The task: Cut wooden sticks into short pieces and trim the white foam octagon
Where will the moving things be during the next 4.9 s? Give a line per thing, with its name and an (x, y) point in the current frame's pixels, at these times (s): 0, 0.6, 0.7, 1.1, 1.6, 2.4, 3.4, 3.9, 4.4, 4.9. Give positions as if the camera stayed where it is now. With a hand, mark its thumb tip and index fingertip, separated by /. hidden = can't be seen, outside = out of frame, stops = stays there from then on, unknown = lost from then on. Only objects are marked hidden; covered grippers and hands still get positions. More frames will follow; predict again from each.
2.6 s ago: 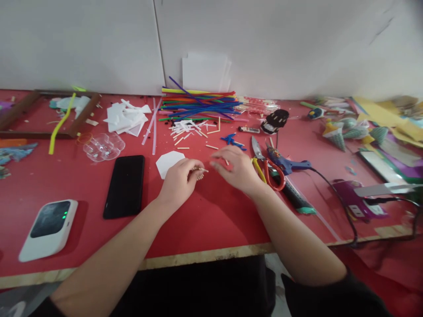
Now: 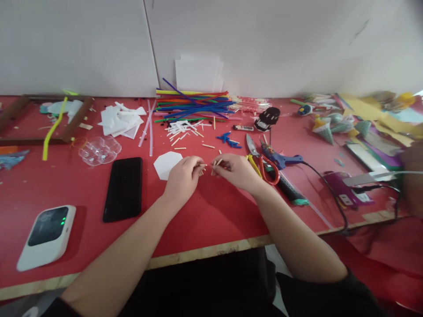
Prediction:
scissors with yellow and red handles: (260, 161) (260, 161) (260, 161) (260, 161) (260, 161) (253, 161) (255, 191) (252, 191) (247, 187) (244, 184)
thin wooden stick: (215, 165) (210, 168) (210, 169) (207, 170) (208, 170) (205, 173) (214, 181) (214, 181) (210, 179) (207, 179)
left hand: (200, 166)/(203, 166) (193, 169)/(207, 157) (196, 169)/(207, 159) (207, 175)/(209, 168) (211, 174)/(209, 172) (209, 169)/(205, 171) (217, 186)/(215, 185) (215, 188)/(215, 186) (215, 185)/(213, 184) (214, 180)/(210, 182)
right hand: (213, 168)/(213, 169) (208, 174)/(208, 175) (206, 175)/(207, 175) (206, 175)/(206, 176) (204, 176)/(211, 181) (254, 170)/(260, 171) (255, 206)/(263, 189) (256, 201)/(259, 188) (252, 194)/(260, 192) (247, 186)/(251, 188)

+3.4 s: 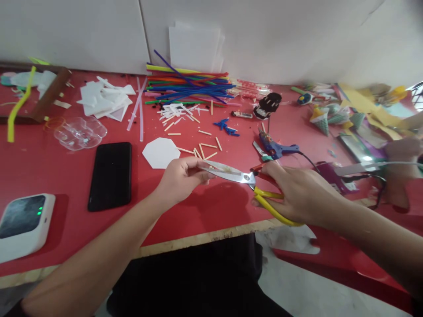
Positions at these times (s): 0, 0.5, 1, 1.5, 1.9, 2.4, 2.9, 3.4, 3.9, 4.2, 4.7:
scissors with yellow and red handles: (252, 180) (250, 179) (245, 175) (241, 173) (243, 171) (246, 176) (245, 177) (247, 174) (259, 170) (249, 177) (246, 175)
thin wooden stick: (211, 168) (211, 168) (207, 166) (204, 166) (206, 168) (211, 176) (212, 178) (213, 170) (220, 156) (214, 160) (207, 166)
left hand: (213, 174)/(212, 173) (211, 176)/(211, 174) (212, 173)/(210, 172) (210, 168)/(206, 169) (214, 174)/(210, 173) (222, 185)/(213, 186) (222, 188)/(215, 187) (217, 175)/(216, 177) (211, 173)/(213, 168) (214, 170)/(216, 169) (205, 168)/(213, 170)
right hand: (251, 195)/(260, 178) (253, 190)/(256, 176) (249, 182)/(256, 181) (244, 175)/(248, 177) (247, 172)/(246, 168) (250, 177)/(246, 173) (249, 178)/(244, 173) (251, 176)/(250, 172) (259, 177)/(261, 179) (252, 185)/(256, 181) (249, 181)/(251, 173)

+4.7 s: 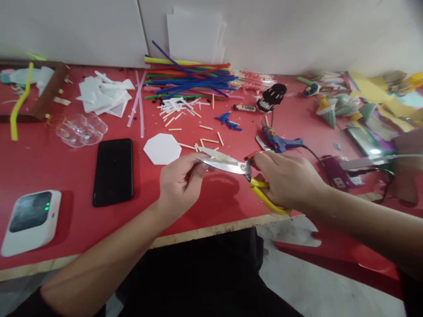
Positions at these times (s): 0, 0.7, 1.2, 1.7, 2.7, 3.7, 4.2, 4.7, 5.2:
scissors with yellow and red handles: (248, 170) (229, 158) (235, 162) (230, 159) (240, 162) (238, 163) (236, 163) (231, 159) (236, 163)
thin wooden stick: (208, 161) (196, 150) (201, 153) (203, 152) (208, 154) (208, 154) (205, 154) (199, 149) (206, 154)
left hand: (207, 163)/(215, 165) (191, 150)/(195, 164) (200, 154)/(200, 174) (205, 153)/(211, 163) (211, 157)/(202, 159) (207, 157)/(202, 160) (205, 155)/(202, 158) (200, 148)/(195, 156) (202, 153)/(202, 160)
right hand: (251, 176)/(253, 168) (232, 163)/(235, 157) (236, 168)/(238, 159) (233, 159)/(237, 159) (240, 171)/(245, 158) (238, 170)/(242, 159) (236, 170)/(241, 160) (233, 167)/(238, 159) (237, 171)/(241, 159)

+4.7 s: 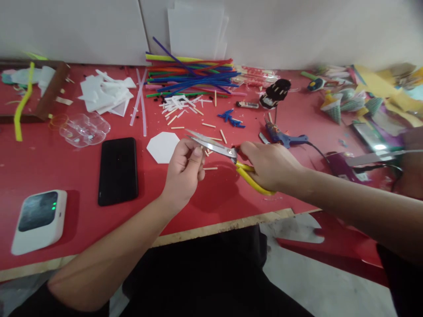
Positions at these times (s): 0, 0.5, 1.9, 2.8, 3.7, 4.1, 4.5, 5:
scissors with yellow and red handles: (235, 157) (240, 161) (243, 161) (244, 160) (245, 160) (245, 161) (244, 161) (240, 158)
thin wooden stick: (204, 148) (211, 153) (210, 153) (212, 153) (212, 153) (213, 153) (212, 153) (206, 151)
left hand: (205, 146)/(200, 154) (207, 152)/(206, 158) (207, 153)/(206, 164) (208, 153)/(204, 164) (210, 153)/(208, 155) (208, 155)/(208, 157) (206, 155)/(206, 155) (205, 151)/(204, 157)
right hand: (237, 165)/(242, 157) (242, 170)/(245, 157) (246, 167)/(248, 157) (247, 165)/(250, 156) (249, 170)/(249, 156) (247, 172)/(249, 160) (247, 170)/(248, 158) (242, 168)/(246, 157)

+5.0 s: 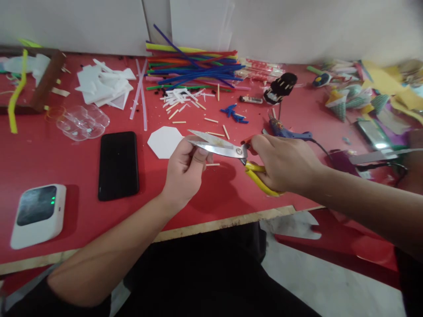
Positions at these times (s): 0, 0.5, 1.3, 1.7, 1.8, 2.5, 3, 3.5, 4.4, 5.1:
scissors with yellow and red handles: (244, 154) (244, 155) (242, 155) (248, 150) (251, 146) (247, 155) (248, 155) (250, 158) (253, 163) (249, 161)
thin wooden stick: (210, 145) (209, 146) (207, 146) (202, 141) (203, 140) (212, 149) (216, 149) stops
left hand: (210, 146)/(208, 152) (208, 148)/(207, 152) (208, 147)/(206, 153) (204, 140)/(203, 148) (204, 140)/(203, 148) (210, 148)/(209, 156) (217, 148)/(207, 159) (220, 150)/(210, 160) (214, 156)/(214, 156) (213, 155)/(213, 158)
right hand: (246, 165)/(250, 153) (244, 166)/(249, 152) (242, 166)/(248, 152) (250, 160)/(251, 157) (250, 157)/(252, 153) (246, 163)/(254, 151) (248, 163)/(255, 151) unknown

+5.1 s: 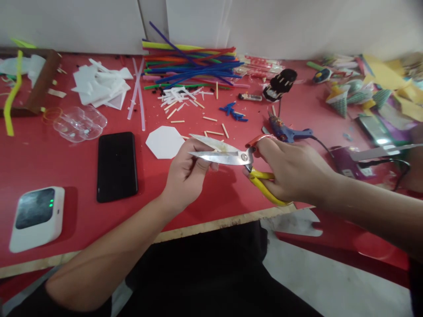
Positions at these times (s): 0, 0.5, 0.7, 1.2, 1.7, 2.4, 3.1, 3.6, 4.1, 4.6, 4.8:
scissors with yellow and red handles: (249, 159) (244, 158) (243, 158) (242, 157) (246, 159) (245, 154) (247, 154) (246, 154) (271, 144) (276, 145) (289, 149)
left hand: (211, 155)/(211, 158) (206, 154)/(207, 152) (205, 153)/(206, 153) (204, 153)/(205, 154) (206, 156)/(207, 157) (211, 150)/(210, 158) (218, 149)/(211, 159) (217, 150)/(211, 159) (206, 149)/(204, 152) (193, 136)/(189, 127) (175, 132)/(170, 99)
right hand: (244, 171)/(252, 157) (239, 170)/(248, 158) (237, 171)/(247, 159) (242, 174)/(249, 156) (247, 172)/(255, 156) (244, 167)/(250, 152) (247, 166)/(255, 151) (247, 164)/(257, 149) (262, 151)/(278, 159) (274, 149)/(272, 146) (225, 152)/(226, 155)

